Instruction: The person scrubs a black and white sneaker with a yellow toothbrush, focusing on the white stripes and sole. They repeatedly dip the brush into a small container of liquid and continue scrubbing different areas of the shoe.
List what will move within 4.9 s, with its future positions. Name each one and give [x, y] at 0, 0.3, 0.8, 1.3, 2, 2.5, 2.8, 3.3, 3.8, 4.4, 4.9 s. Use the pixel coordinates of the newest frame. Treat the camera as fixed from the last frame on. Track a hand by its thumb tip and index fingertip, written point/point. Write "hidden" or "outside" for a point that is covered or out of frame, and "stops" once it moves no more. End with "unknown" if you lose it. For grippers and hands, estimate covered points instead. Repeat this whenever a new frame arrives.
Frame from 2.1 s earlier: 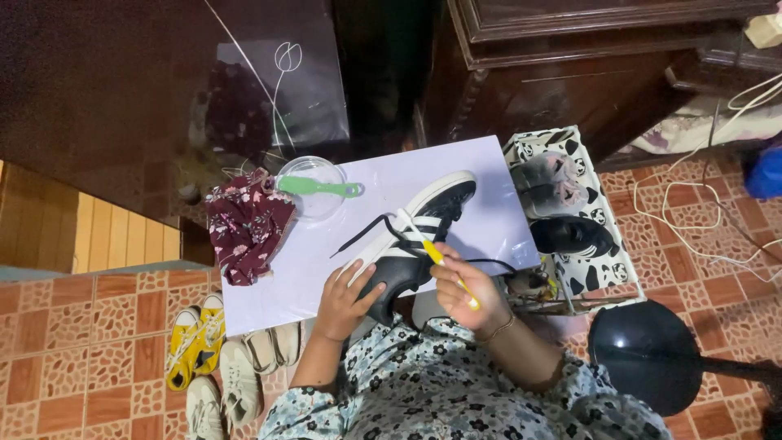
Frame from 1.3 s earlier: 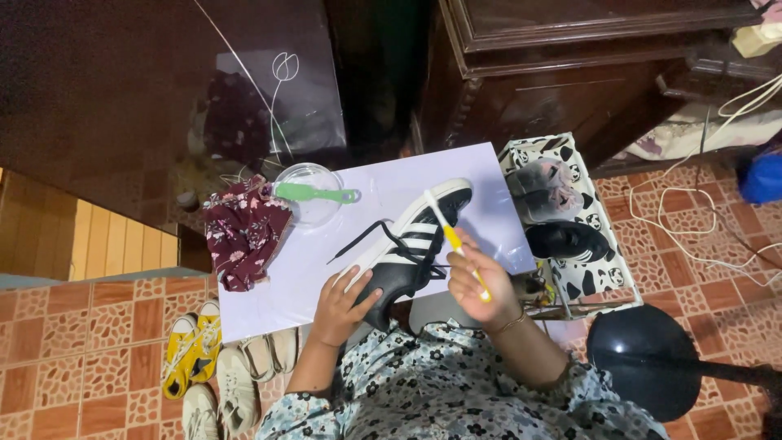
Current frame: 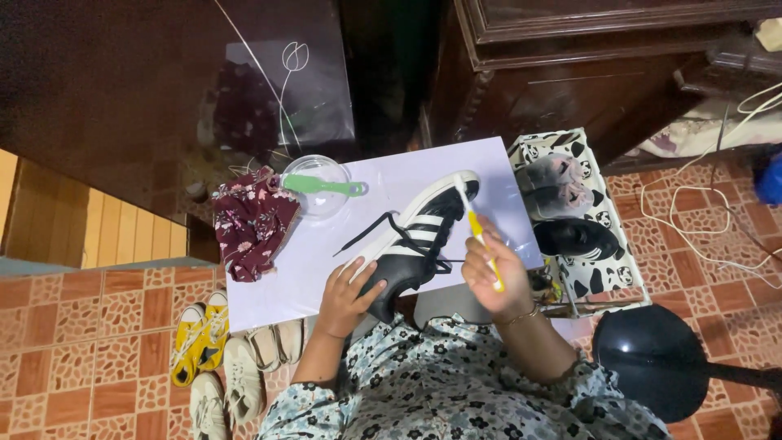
yellow and white toothbrush: [477, 227] [449, 256] [463, 243] [480, 228] [437, 266] [430, 289] [460, 257] [443, 276] [447, 279] [470, 244] [468, 248]
right hand: [486, 232]/[480, 218] [461, 263]/[454, 249] [474, 250]/[469, 240] [488, 236]/[485, 221] [452, 275]/[438, 259] [445, 293]/[431, 281] [472, 263]/[462, 248] [459, 283]/[446, 269] [460, 283]/[450, 272] [483, 252]/[474, 238] [473, 269]/[465, 247]

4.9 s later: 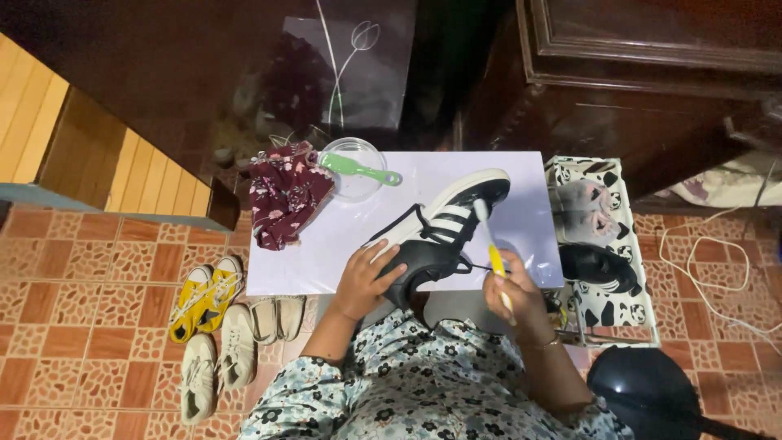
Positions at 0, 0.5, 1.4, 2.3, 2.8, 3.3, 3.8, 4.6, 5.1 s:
yellow and white toothbrush: [495, 255] [392, 193] [472, 201] [490, 232] [471, 274] [507, 244] [475, 262] [473, 263] [487, 251]
left hand: [396, 275]/[408, 266] [393, 275]/[409, 270] [393, 282]/[410, 273] [398, 285]/[412, 277] [397, 284]/[411, 278] [394, 277]/[406, 266] [395, 276]/[399, 255] stops
right hand: [496, 277]/[492, 254] [411, 211]/[397, 190] [483, 225]/[478, 199] [503, 259]/[492, 236] [492, 294]/[472, 276] [515, 262]/[505, 243] [489, 278]/[479, 262] [480, 284]/[472, 268] [490, 274]/[484, 256]

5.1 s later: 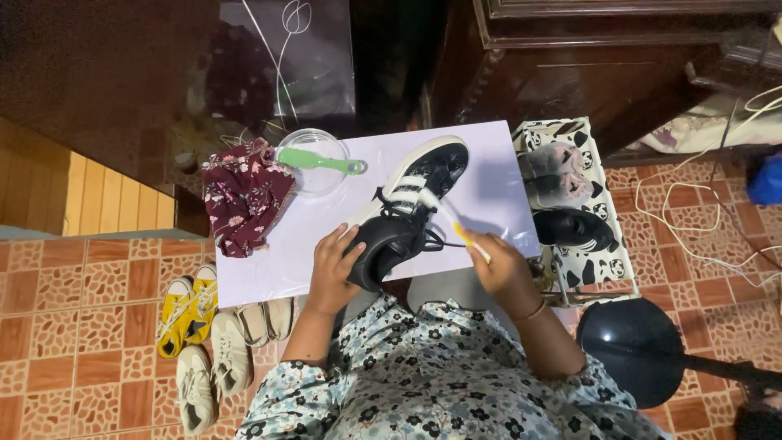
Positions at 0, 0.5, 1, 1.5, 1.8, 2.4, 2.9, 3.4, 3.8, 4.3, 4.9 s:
black sneaker with white stripes: [408, 213] [405, 206] [406, 210] [406, 213] [407, 215] [400, 220] [403, 219] [408, 216] [399, 208] [399, 208] [393, 205]
yellow and white toothbrush: [459, 229] [455, 226] [461, 223] [450, 240] [458, 242] [351, 176] [390, 165] [497, 214] [443, 245] [431, 255] [443, 241]
left hand: [372, 265]/[369, 243] [372, 263]/[363, 237] [373, 265]/[367, 242] [370, 264]/[371, 245] [367, 263]/[371, 245] [374, 264]/[372, 245] [370, 265]/[373, 248] [382, 265]/[352, 223] [373, 251]/[332, 217] [374, 252]/[335, 222] [363, 244]/[323, 220]
right hand: [465, 251]/[458, 234] [463, 249]/[456, 232] [468, 243]/[462, 225] [460, 258]/[451, 241] [465, 257]/[457, 240] [369, 183]/[354, 173] [407, 186]/[393, 161] [497, 231]/[497, 206] [450, 267]/[445, 250] [442, 276]/[431, 259] [452, 266]/[445, 249]

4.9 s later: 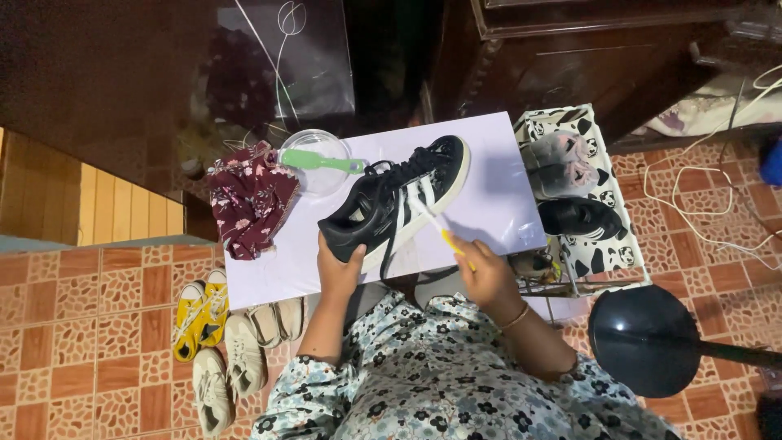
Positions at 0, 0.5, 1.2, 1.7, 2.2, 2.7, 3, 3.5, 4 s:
yellow and white toothbrush: [446, 236] [472, 217] [452, 236] [462, 225] [471, 220] [458, 222] [485, 200] [467, 219] [464, 223]
right hand: [455, 259]/[448, 243] [475, 242]/[469, 223] [464, 257]/[454, 243] [475, 247]/[466, 231] [479, 241]/[473, 222] [471, 246]/[462, 229] [490, 218]/[485, 199] [475, 241]/[470, 225] [471, 243]/[464, 225]

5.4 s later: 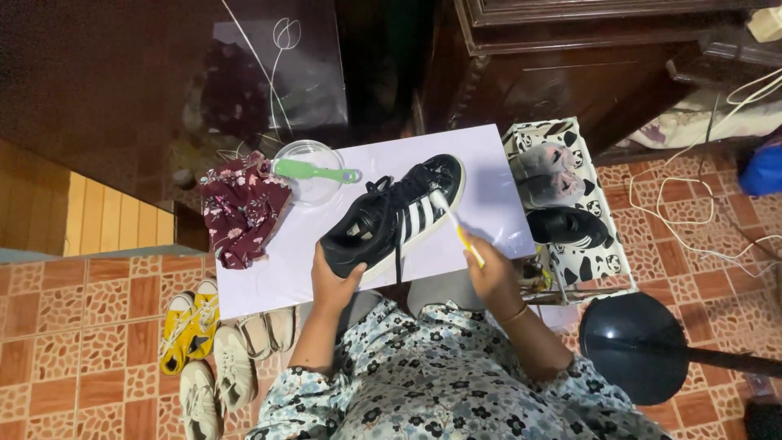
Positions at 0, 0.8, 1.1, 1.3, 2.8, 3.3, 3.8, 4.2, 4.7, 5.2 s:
black sneaker with white stripes: [392, 218] [391, 216] [389, 215] [388, 214] [413, 211] [411, 212] [414, 214] [410, 217] stops
yellow and white toothbrush: [461, 232] [452, 222] [453, 231] [439, 245] [499, 215] [456, 228] [486, 273] [392, 203] [338, 189] [355, 176]
left hand: [369, 260]/[332, 231] [363, 258]/[322, 231] [358, 255]/[320, 231] [359, 253]/[319, 230] [389, 268]/[385, 238] [378, 258]/[392, 249] [392, 278]/[386, 251] stops
right hand: [461, 253]/[459, 235] [460, 242]/[455, 223] [459, 252]/[453, 236] [451, 265]/[442, 251] [499, 239]/[502, 216] [465, 239]/[455, 225] [508, 278]/[492, 271] [416, 217]/[394, 200] [360, 194]/[349, 188] [370, 185]/[357, 174]

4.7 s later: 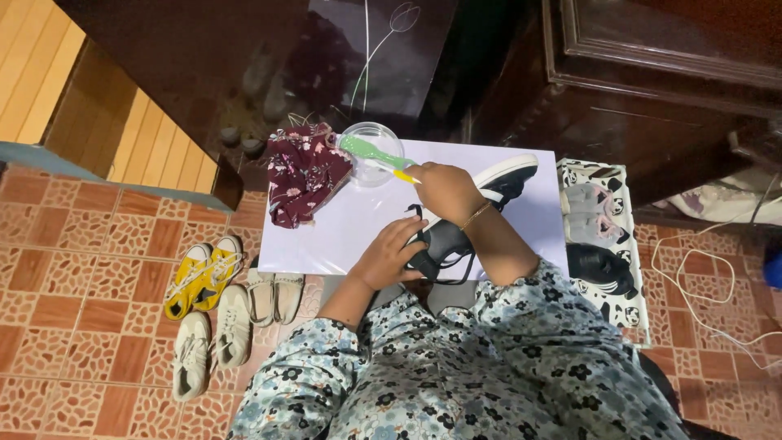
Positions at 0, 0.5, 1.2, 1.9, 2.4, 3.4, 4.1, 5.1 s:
yellow and white toothbrush: [400, 174] [420, 165] [421, 185] [492, 255] [525, 220] [513, 228] [527, 212] [528, 221]
right hand: [420, 184]/[409, 175] [433, 176]/[422, 164] [428, 188]/[428, 189] [507, 278]/[491, 259] [536, 245]/[522, 223] [526, 253]/[511, 226] [530, 253]/[514, 228] [533, 239]/[525, 224]

